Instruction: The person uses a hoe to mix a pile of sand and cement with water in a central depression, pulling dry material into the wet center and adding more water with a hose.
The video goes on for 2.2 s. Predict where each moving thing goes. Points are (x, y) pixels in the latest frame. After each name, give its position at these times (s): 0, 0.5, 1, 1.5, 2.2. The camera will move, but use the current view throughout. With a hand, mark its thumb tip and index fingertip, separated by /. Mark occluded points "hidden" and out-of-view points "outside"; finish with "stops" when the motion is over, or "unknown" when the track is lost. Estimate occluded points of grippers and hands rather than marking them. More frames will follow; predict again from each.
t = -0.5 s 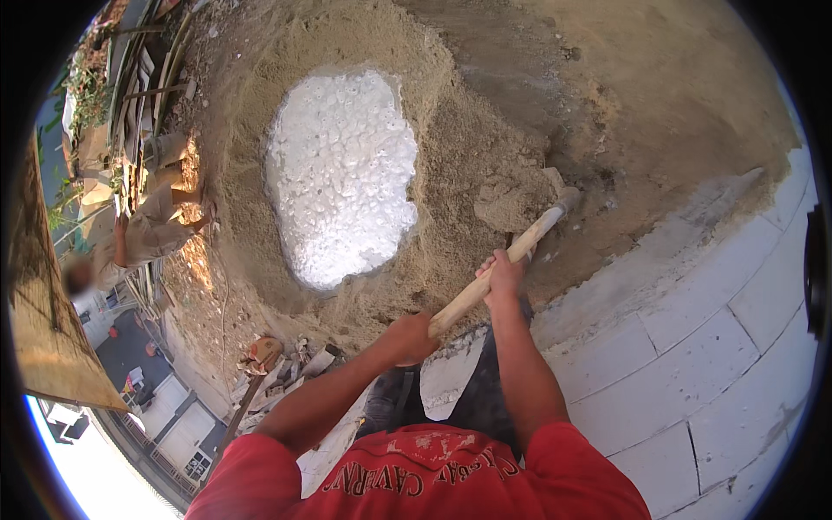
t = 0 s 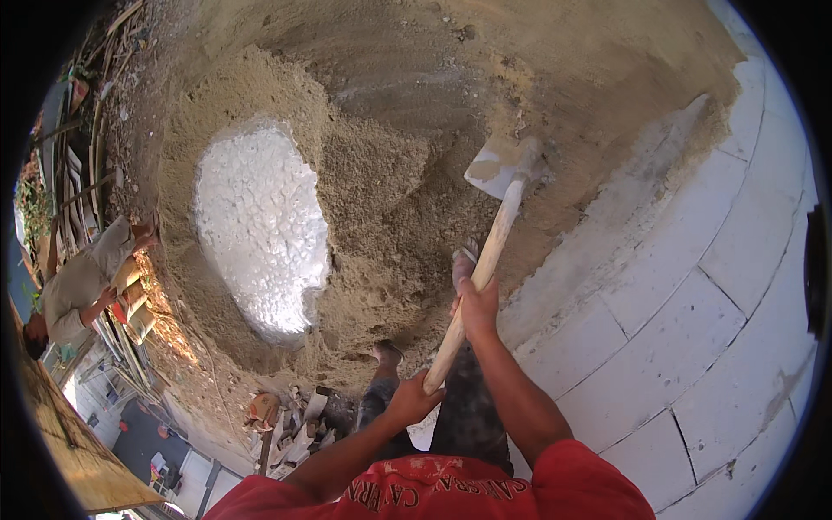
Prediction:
wooden-handled hoe: (498, 237) (524, 145) (473, 236) (376, 366) (526, 225)
left hand: (444, 392)/(433, 376) (512, 248)/(506, 245) (437, 339)/(429, 326) (317, 456)/(311, 440) (486, 317)/(480, 308)
right hand: (465, 278)/(474, 277) (513, 154)/(523, 160) (461, 240)/(460, 251) (350, 370)/(356, 373) (509, 222)/(506, 229)

